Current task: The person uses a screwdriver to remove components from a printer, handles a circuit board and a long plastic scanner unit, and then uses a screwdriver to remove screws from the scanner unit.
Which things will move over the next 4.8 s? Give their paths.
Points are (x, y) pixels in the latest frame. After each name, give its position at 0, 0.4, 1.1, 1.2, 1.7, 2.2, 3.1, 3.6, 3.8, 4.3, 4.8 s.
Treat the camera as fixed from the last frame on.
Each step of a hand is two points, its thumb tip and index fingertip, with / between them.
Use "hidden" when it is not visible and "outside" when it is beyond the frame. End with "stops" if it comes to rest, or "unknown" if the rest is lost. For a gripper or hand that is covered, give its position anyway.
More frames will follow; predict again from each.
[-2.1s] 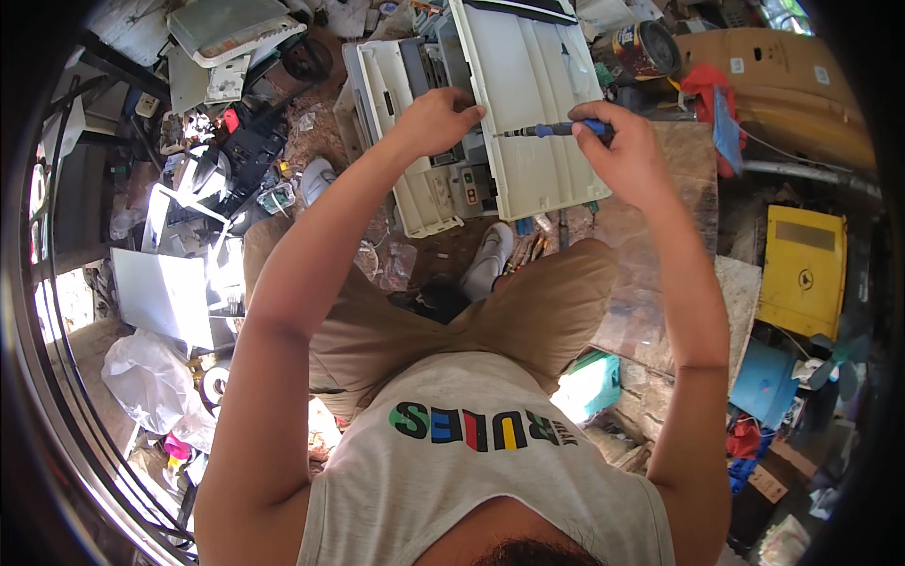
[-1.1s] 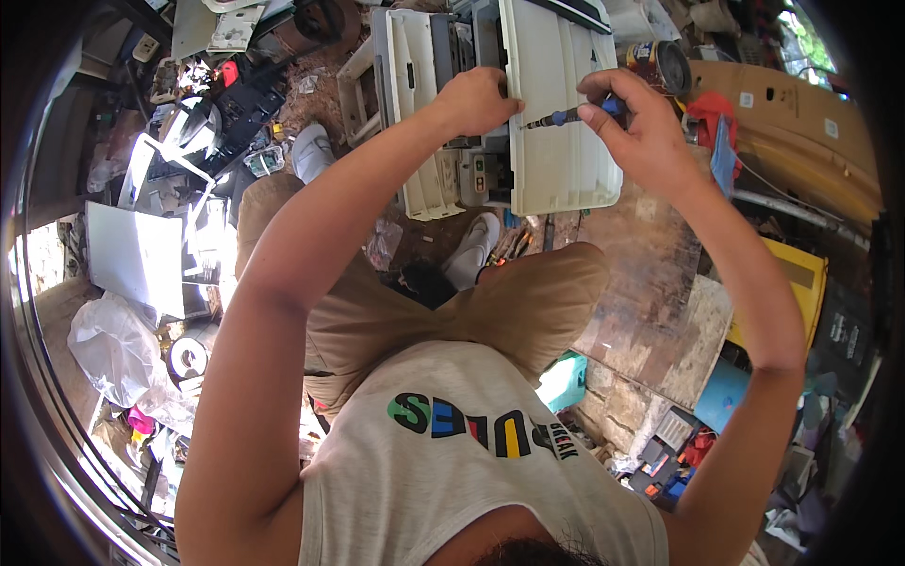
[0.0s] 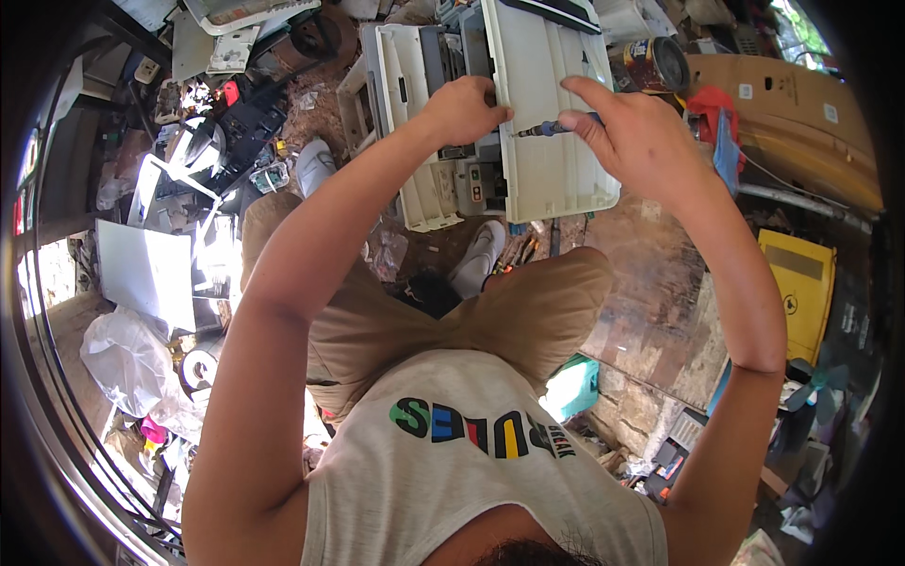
blue-handled screwdriver: (557, 127) (563, 122) (572, 126) (570, 121) (568, 132) (672, 244) (679, 236) (679, 200) (668, 198) (645, 222) (654, 231)
white plastic scanner tray: (552, 102) (552, 100) (548, 101) (547, 102) (550, 102) (552, 113) (562, 116) (524, 102) (527, 100) (548, 100) (548, 100)
long black scanner unit: (552, 13) (552, 13) (552, 13) (552, 13) (552, 13) (552, 13) (552, 13) (552, 13) (552, 13) (549, 9) (588, 8)
white ribbon cable: hidden hidden hidden hidden hidden (592, 85) (592, 85) (592, 85) (592, 85) (592, 85) (604, 51)
left hand: (509, 113)/(487, 102) (509, 113)/(487, 104) (506, 116)/(479, 103) (502, 116)/(475, 103) (505, 147)/(511, 130) (497, 142)/(497, 133) (524, 111)/(527, 60) (475, 113)/(452, 109) (470, 106)/(447, 76) (524, 16)/outside outside/(565, 6)
right hand: (588, 128)/(574, 99) (586, 130)/(576, 108) (582, 136)/(565, 99) (590, 126)/(571, 89) (601, 145)/(576, 116) (674, 260)/(682, 244) (680, 238)/(680, 233) (690, 205)/(693, 202) (690, 207)/(686, 203) (665, 230)/(662, 226) (675, 239)/(672, 235)

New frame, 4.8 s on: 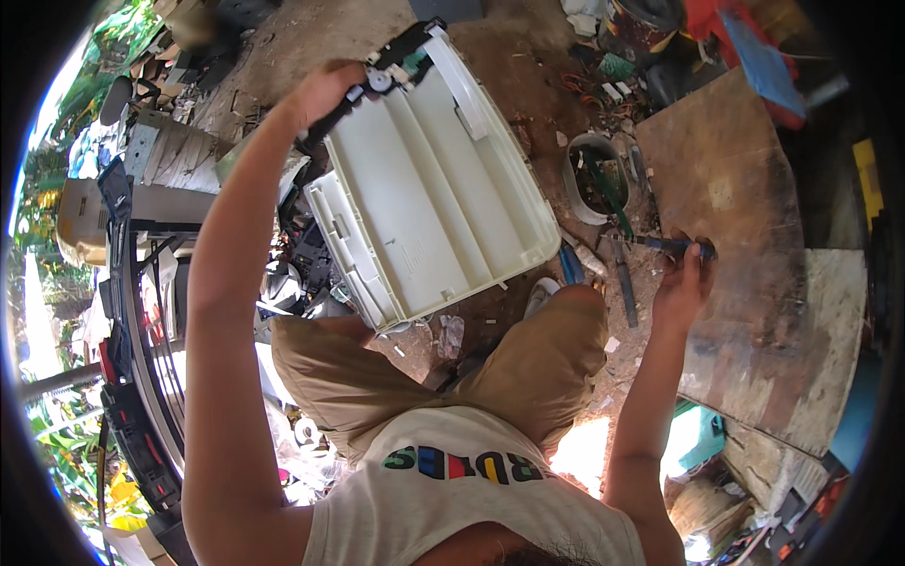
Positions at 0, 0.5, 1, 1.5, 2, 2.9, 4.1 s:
blue-handled screwdriver: (665, 245) (659, 295) (552, 329) (465, 132) (441, 120) (459, 130) (449, 147)
long black scanner unit: (376, 81) (390, 247) (379, 278) (377, 241) (393, 220) (402, 227) (408, 251)
white ribbon cable: (457, 82) (455, 164) (425, 167) (430, 166) (437, 133) (445, 142) (444, 158)
left hand: (364, 75)/(376, 89) (371, 260)/(395, 229) (373, 292)/(396, 243) (370, 242)/(394, 217) (402, 202)/(419, 201) (378, 184)/(431, 189) (378, 173)/(444, 182)
right hand: (696, 244)/(700, 236) (694, 307)/(698, 294) (556, 352)/(557, 304) (431, 167)/(433, 156) (412, 139)/(429, 143) (431, 159)/(448, 144) (419, 171)/(434, 165)

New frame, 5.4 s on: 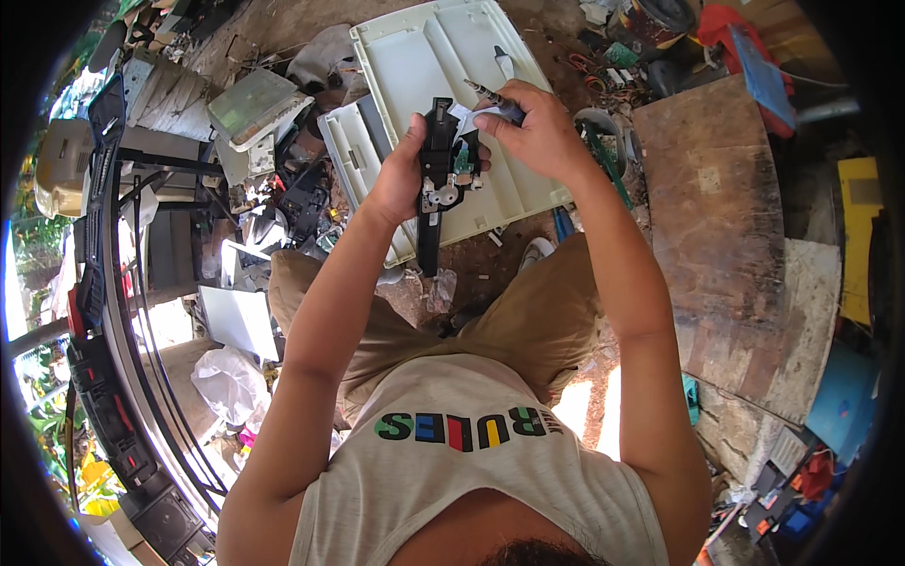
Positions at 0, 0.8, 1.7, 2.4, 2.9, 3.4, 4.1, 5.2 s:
blue-handled screwdriver: (499, 103) (540, 95) (499, 112) (471, 135) (542, 58) (544, 117) (392, 241) (369, 218)
long black scanner unit: (437, 184) (427, 168) (415, 176) (417, 188) (422, 204) (364, 207) (357, 226) (354, 216)
white ribbon cable: (464, 119) (484, 103) (450, 135) hidden hidden hidden hidden hidden
small metal bracket: hidden hidden hidden hidden hidden (390, 182) (377, 210) hidden
left hand: (412, 110)/(476, 126) (399, 96)/(457, 109) (385, 111)/(441, 114) (391, 110)/(454, 129) (396, 120)/(465, 138) (304, 160)/(372, 138) (297, 194)/(380, 167) (300, 192)/(364, 163)
right hand: (479, 120)/(488, 105) (500, 107)/(505, 103) (468, 146)/(466, 110) (446, 153)/(456, 137) (506, 68)/(517, 73) (528, 132)/(534, 116) (412, 254)/(392, 226) (375, 234)/(396, 217)

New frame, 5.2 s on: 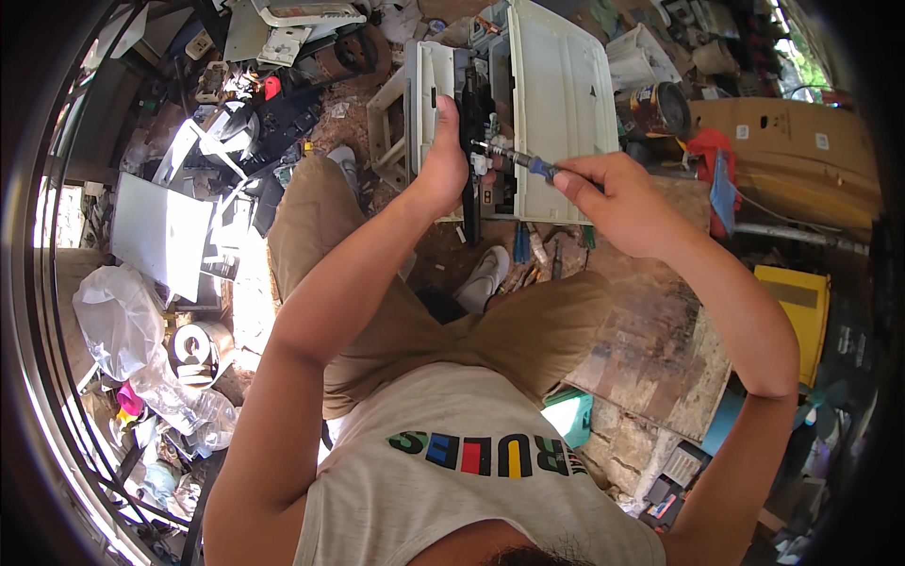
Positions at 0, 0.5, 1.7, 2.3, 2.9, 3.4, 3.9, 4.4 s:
blue-handled screwdriver: (537, 166) (549, 130) (528, 131) (537, 127) (609, 142) (602, 174) (562, 177) (551, 180)
left hand: (436, 94)/(504, 111) (437, 89)/(505, 116) (431, 94)/(510, 124) (433, 93)/(512, 122) (409, 90)/(511, 108) (409, 92)/(513, 105) (415, 89)/(506, 105) (424, 100)/(501, 109)
right hand: (559, 185)/(556, 179) (572, 119)/(578, 114) (535, 149)/(519, 93) (551, 140)/(539, 90) (642, 167)/(643, 143) (620, 197)/(628, 177) (586, 200)/(587, 180) (573, 192)/(573, 179)

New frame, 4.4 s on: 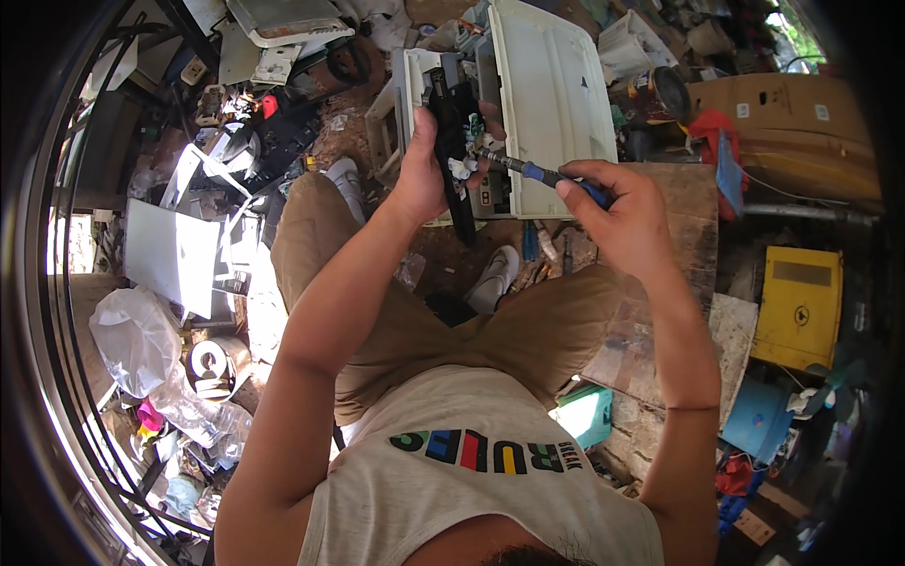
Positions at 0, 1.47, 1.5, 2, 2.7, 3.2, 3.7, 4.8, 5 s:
blue-handled screwdriver: (543, 175) (523, 119) (525, 120) (531, 119) (574, 122) (570, 155) (536, 137) (511, 162) (495, 172)
left hand: (408, 107)/(489, 109) (389, 100)/(486, 111) (389, 100)/(485, 111) (393, 100)/(485, 109) (396, 97)/(487, 107) (402, 100)/(496, 112) (424, 110)/(491, 111) (411, 103)/(497, 115) (423, 99)/(504, 117)
right hand: (565, 185)/(565, 172) (526, 129)/(510, 81) (528, 129)/(512, 80) (547, 123)/(530, 75) (607, 134)/(603, 108) (602, 181)/(565, 152) (492, 158)/(506, 145) (509, 167)/(504, 136) (505, 179)/(492, 148)

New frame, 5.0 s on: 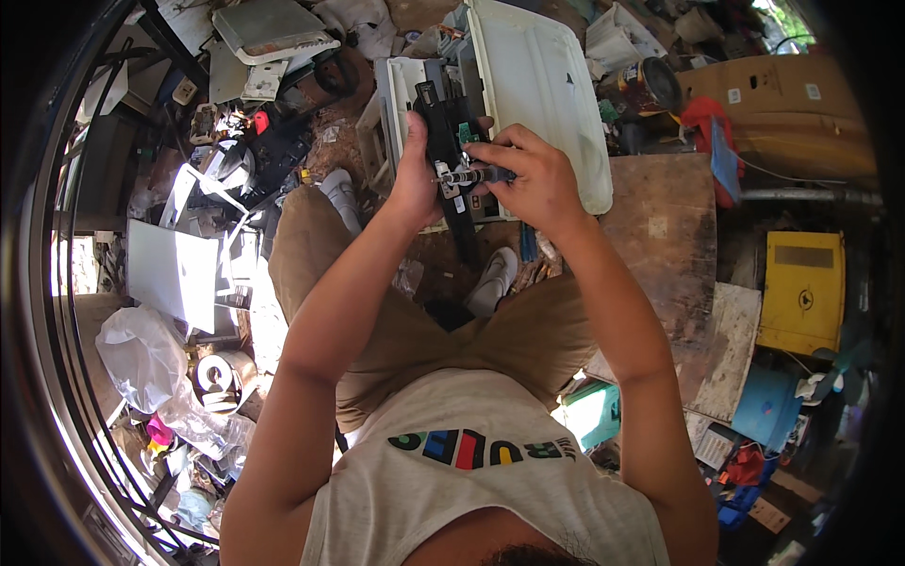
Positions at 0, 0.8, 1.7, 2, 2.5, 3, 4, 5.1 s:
blue-handled screwdriver: (478, 175) (569, 122) (314, 151) (199, 219) (458, 92) (535, 201) (511, 194) (483, 142)
long black scanner unit: (447, 170) (447, 172) (474, 205) (441, 126) (446, 157) (447, 157) (437, 156) (433, 157)
small metal bracket: (468, 158) (530, 127) (306, 196) (207, 249) hidden hidden hidden hidden
left hand: (401, 110)/(484, 120) (398, 106)/(486, 121) (422, 111)/(442, 105) (399, 109)/(421, 110) (385, 111)/(457, 102) (398, 104)/(476, 106) (395, 107)/(458, 102) (404, 105)/(448, 105)
right hand: (489, 182)/(473, 153) (529, 137)/(528, 127) (316, 205)/(317, 181) (212, 255)/(220, 231) (471, 137)/(435, 87) (553, 219)/(548, 192) (521, 198)/(523, 223) (498, 152)/(464, 104)

